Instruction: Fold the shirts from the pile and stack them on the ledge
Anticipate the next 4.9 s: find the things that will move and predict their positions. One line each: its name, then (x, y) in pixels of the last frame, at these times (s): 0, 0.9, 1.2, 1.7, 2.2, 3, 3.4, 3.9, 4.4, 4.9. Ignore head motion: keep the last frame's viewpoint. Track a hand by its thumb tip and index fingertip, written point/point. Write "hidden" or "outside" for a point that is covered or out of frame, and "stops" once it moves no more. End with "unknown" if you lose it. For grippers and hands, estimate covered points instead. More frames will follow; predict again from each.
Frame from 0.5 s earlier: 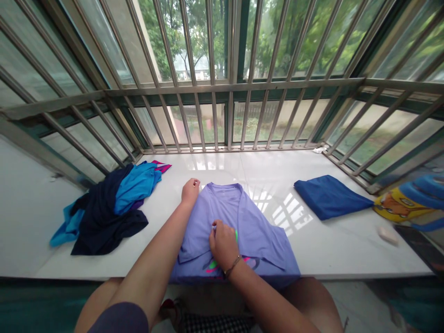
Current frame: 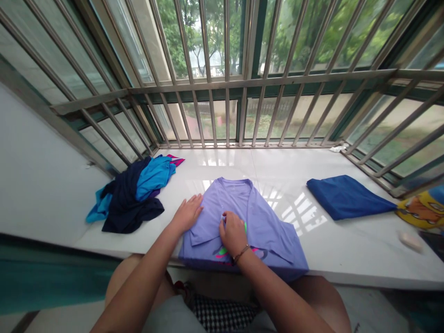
lavender printed T-shirt: (240, 228) (238, 231) (244, 233) (246, 235) (246, 234) (247, 238) stops
left hand: (200, 207)/(204, 199) (184, 248)/(184, 252) (187, 247)/(187, 254) (183, 251)/(184, 257) (193, 239)/(192, 245) (189, 238)/(190, 243) (203, 237)/(198, 235) (193, 228)/(194, 231) (198, 252)/(194, 258) (188, 250)/(188, 259)
right hand: (223, 221)/(222, 217) (251, 222)/(252, 209) (259, 219)/(259, 206) (261, 219)/(260, 206) (256, 218)/(255, 207) (214, 228)/(215, 230) stops

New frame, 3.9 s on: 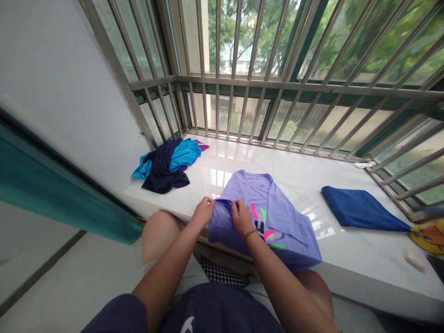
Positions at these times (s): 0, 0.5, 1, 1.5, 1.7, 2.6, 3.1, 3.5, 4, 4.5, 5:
left hand: (214, 202)/(213, 204) (216, 220)/(211, 224) (209, 216)/(208, 222) (209, 213)/(208, 220) (209, 215)/(208, 220) (201, 226)/(200, 229) (212, 206)/(218, 205) (208, 205)/(215, 201) (213, 206)/(219, 205) (211, 207)/(218, 206) (227, 220)/(230, 206)
right hand: (233, 204)/(232, 205) (233, 204)/(231, 206) (233, 204)/(231, 205) (233, 205)/(231, 206) (233, 204)/(231, 206) (232, 205)/(231, 207) (227, 209)/(229, 212) (229, 207)/(229, 213) (228, 219)/(226, 216) (236, 218)/(234, 215) (248, 223)/(248, 208)

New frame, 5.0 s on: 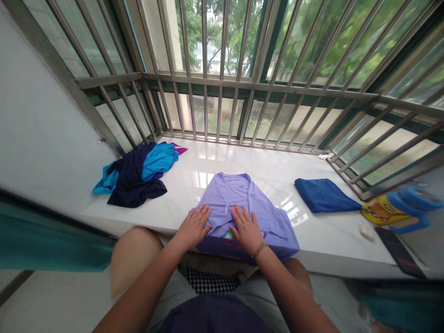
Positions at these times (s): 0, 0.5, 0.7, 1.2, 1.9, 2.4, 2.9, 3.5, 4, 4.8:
lavender printed T-shirt: (237, 217) (234, 217) (232, 216) (233, 216) (233, 215) (234, 213) (233, 212) (233, 211) stops
left hand: (210, 225)/(213, 210) (204, 216)/(209, 202) (204, 209)/(208, 199) (224, 182)/(226, 174) (221, 180)/(224, 179) (221, 181)/(223, 181) (225, 209)/(225, 210) (221, 210)/(223, 210) (201, 196)/(203, 198) (220, 213)/(223, 212)
right hand: (231, 225)/(231, 210) (237, 219)/(243, 205) (234, 217)/(241, 204) (245, 184)/(248, 176) (241, 181)/(244, 172) (223, 180)/(223, 172) (224, 181)/(224, 172) (225, 181)/(225, 171) (228, 174)/(227, 170) (227, 168)/(225, 170)

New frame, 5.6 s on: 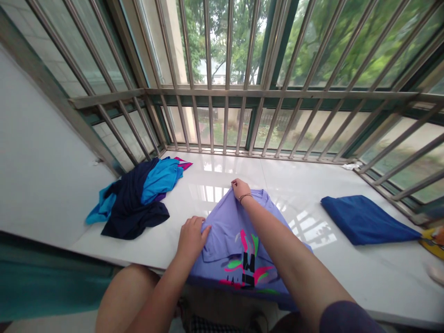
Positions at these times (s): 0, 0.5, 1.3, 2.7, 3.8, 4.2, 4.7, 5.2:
left hand: (207, 226)/(206, 223) (199, 221)/(196, 225) (184, 209)/(186, 202) (191, 223)/(198, 220) (191, 218)/(197, 215) (194, 244)/(197, 231) (194, 247)/(193, 245) (199, 231)/(204, 220)
right hand: (233, 184)/(231, 184) (232, 184)/(231, 184) (230, 192)/(228, 188) (204, 260)/(198, 252) (202, 265)/(197, 252) (203, 263)/(198, 247) (206, 256)/(204, 237) (205, 255)/(204, 237)

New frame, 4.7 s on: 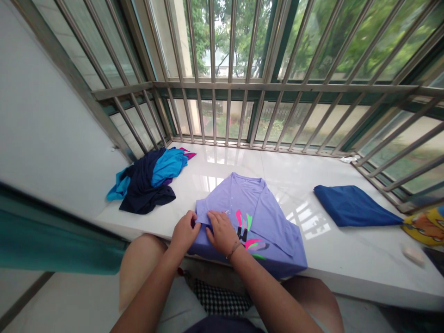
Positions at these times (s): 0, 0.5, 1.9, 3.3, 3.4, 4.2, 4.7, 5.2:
lavender printed T-shirt: (245, 227) (245, 227) (240, 223) (238, 217) (239, 217) (240, 231) (239, 229) (241, 223)
left hand: (196, 222)/(196, 221) (201, 209)/(205, 202) (230, 230)/(232, 213) (227, 168)/(224, 168) (226, 170)/(223, 170) (223, 210)/(223, 202) (223, 202)/(224, 193) (214, 183)/(212, 183)
right hand: (206, 229)/(205, 214) (206, 229)/(205, 215) (299, 247)/(298, 240) (253, 173)/(250, 173) (258, 177)/(254, 175) (251, 221)/(246, 211) (261, 205)/(262, 197) (271, 188)/(271, 187)

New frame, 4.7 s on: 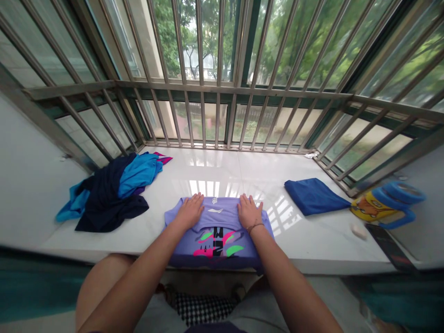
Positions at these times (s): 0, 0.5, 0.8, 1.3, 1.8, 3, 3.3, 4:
lavender printed T-shirt: (219, 231) (220, 225) (220, 220) (219, 230) (220, 230) (223, 227) stops
left hand: (201, 206)/(202, 197) (191, 188)/(189, 188) (187, 177)/(188, 176) (183, 237)/(186, 224) (196, 216)/(194, 203) (174, 201)/(171, 206) (177, 206)/(172, 207) (173, 215)/(170, 220)
right hand: (238, 204)/(239, 196) (247, 187)/(247, 186) (255, 181)/(254, 180) (254, 242)/(252, 228) (238, 227)/(242, 212) (241, 216)/(245, 203) unknown

